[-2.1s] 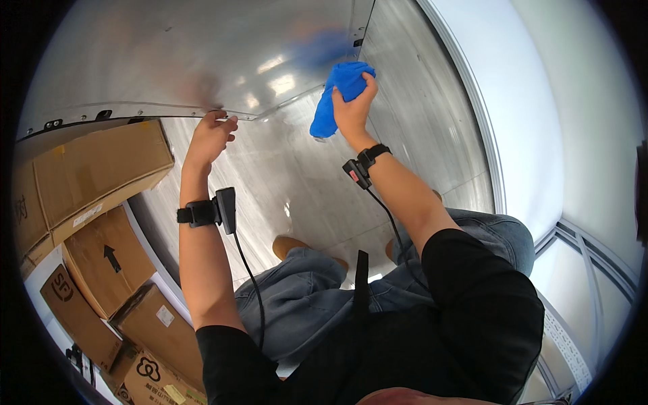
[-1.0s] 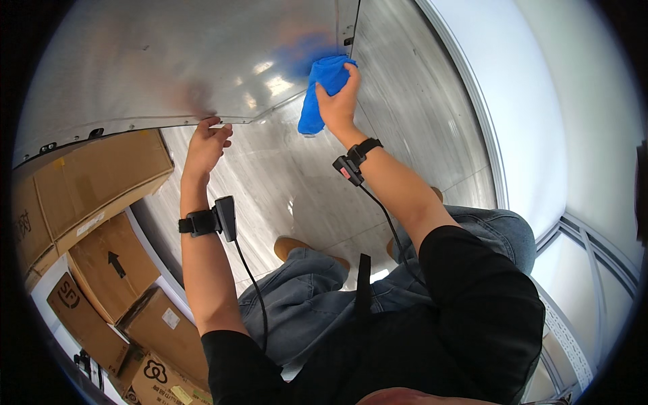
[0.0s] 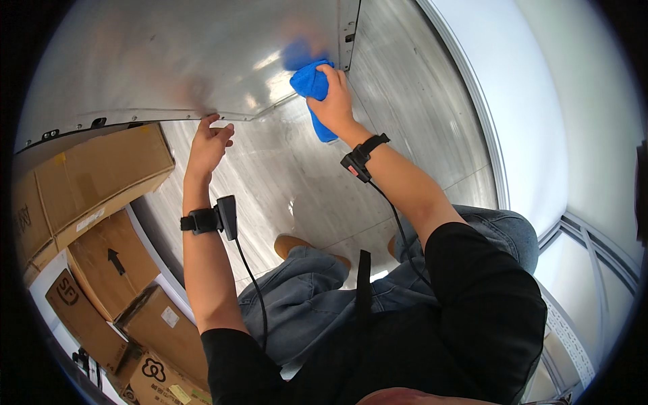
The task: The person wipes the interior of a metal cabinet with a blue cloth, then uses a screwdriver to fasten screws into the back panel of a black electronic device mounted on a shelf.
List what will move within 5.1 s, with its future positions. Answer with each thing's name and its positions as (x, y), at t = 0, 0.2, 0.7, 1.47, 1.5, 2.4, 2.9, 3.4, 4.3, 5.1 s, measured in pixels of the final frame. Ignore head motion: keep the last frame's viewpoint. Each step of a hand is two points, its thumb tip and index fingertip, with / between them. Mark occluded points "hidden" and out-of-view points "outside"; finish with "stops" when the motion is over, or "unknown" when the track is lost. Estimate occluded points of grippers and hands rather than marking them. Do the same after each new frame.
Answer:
blue microfiber cloth: (314, 91) (301, 92) (251, 124) (308, 92) (310, 91) (308, 74) (317, 65) (299, 53) (250, 89) (219, 77)
left hand: (232, 124)/(218, 117) (229, 130)/(217, 120) (228, 146)/(218, 133) (246, 126)/(228, 111) (247, 125)/(229, 110) (248, 121)/(230, 106) (248, 120)/(230, 104) (246, 120)/(227, 104) (224, 138)/(216, 115) (194, 137)/(199, 134)
right hand: (311, 97)/(319, 68) (299, 99)/(314, 70) (246, 124)/(269, 104) (328, 73)/(349, 73) (330, 72)/(351, 73) (308, 63)/(347, 48) (324, 45)/(356, 31) (285, 68)/(314, 37) (255, 99)/(234, 100) (240, 95)/(212, 78)

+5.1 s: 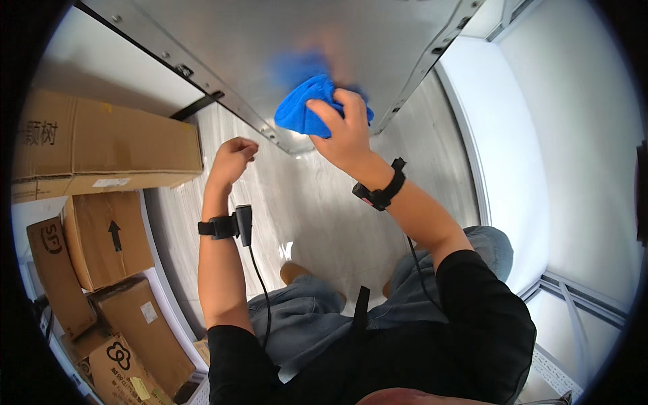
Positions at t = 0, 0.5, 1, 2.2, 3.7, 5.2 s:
blue microfiber cloth: (309, 106) outside hidden hidden hidden hidden
left hand: (253, 146)/(256, 146) (200, 78)/(176, 53) (184, 82)/(160, 61) unknown
right hand: (315, 126)/(309, 106) (306, 51)/(345, 1) outside unknown

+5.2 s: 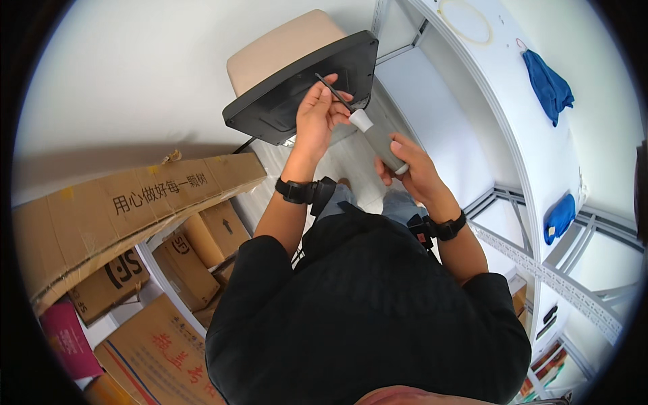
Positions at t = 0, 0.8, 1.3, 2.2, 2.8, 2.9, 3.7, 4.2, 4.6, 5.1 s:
gray-handled screwdriver: (364, 125) (337, 130) (336, 127) (331, 126) (334, 124) (334, 124) (335, 128) stops
left hand: (325, 87)/(339, 79) (306, 86)/(318, 77) (303, 84)/(315, 74) (311, 85)/(318, 87) (332, 105)/(338, 99) (332, 107)/(338, 99) (324, 113)/(334, 97) (326, 114)/(335, 97) stops
right hand: (395, 141)/(378, 146) (360, 147)/(339, 150) (357, 144)/(341, 147) (347, 143)/(335, 143) (336, 156)/(350, 124) (334, 157)/(347, 126) (349, 144)/(343, 132) (334, 157)/(341, 134) (338, 156)/(345, 134) (344, 153)/(343, 137)

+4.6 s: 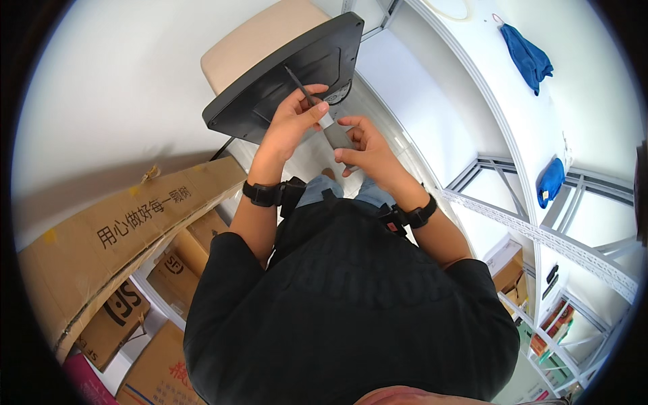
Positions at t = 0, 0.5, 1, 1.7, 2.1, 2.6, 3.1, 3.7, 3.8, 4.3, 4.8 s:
left hand: (325, 106)/(325, 88) (322, 104)/(324, 86) (314, 111)/(322, 83) (296, 85)/(307, 66) (293, 77)/(307, 63) (295, 74)/(307, 69) (296, 78)/(304, 73) (295, 76)/(301, 72) (294, 77)/(300, 71) (292, 78)/(298, 69) (280, 76)/(297, 68)
right hand: (338, 147)/(339, 123) (342, 143)/(337, 127) (346, 139)/(334, 128) (349, 142)/(342, 125) (348, 140)/(339, 125) (341, 140)/(339, 119) (348, 135)/(331, 126) (337, 146)/(331, 128) (342, 141)/(327, 131) (343, 148)/(334, 126) (351, 151)/(341, 129)

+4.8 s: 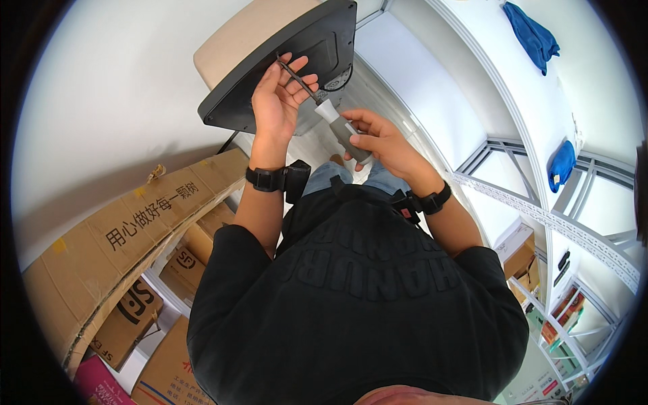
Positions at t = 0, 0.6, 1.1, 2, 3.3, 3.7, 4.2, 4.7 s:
gray-handled screwdriver: (327, 112) (409, 118) (521, 125) (537, 121) (387, 63) (385, 60) stops
small black screw: (276, 57) (379, 58) (523, 74) (535, 84) stops
left hand: (273, 66)/(291, 56) (363, 57)/(372, 54) (509, 68)/(509, 68) (522, 81)/(525, 78) (353, 25)/(357, 16) (348, 22)/(353, 14) stops
right hand: (351, 138)/(340, 116) (431, 141)/(416, 125) (529, 147)/(521, 134) (542, 139)/(535, 128) (417, 81)/(400, 72) (416, 75)/(398, 69) (420, 71)/(400, 65) (398, 84)/(400, 58)

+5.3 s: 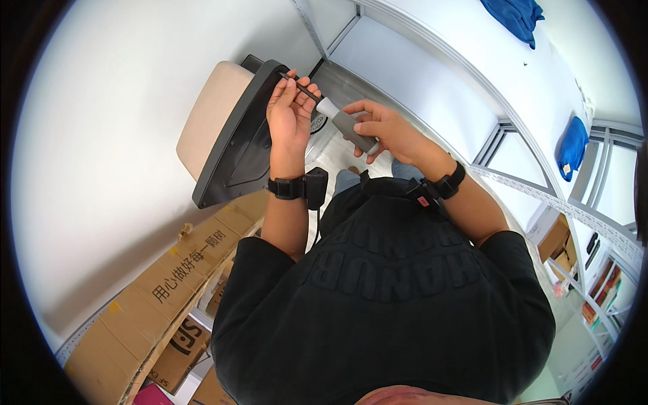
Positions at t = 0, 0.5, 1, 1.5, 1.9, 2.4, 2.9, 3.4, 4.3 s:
gray-handled screwdriver: (330, 110) (333, 110) (332, 110) (335, 109) (338, 110) (380, 111) (514, 132) (542, 138) (510, 98)
small black screw: hidden hidden (282, 73) (283, 72) (283, 72) (326, 68) (520, 78) (541, 86) (548, 82)
left hand: (288, 79)/(296, 72) (295, 80)/(296, 74) (296, 82)/(297, 75) (295, 83)/(297, 74) (293, 85)/(296, 74) (316, 73)/(329, 68) (495, 66)/(498, 68) (527, 81)/(524, 78) (485, 45)/(489, 48)
right hand: (354, 127)/(345, 116) (350, 141)/(342, 123) (349, 142)/(343, 116) (359, 124)/(345, 114) (364, 126)/(350, 112) (408, 127)/(390, 114) (526, 155)/(512, 139) (548, 159)/(539, 145) (524, 116)/(507, 106)

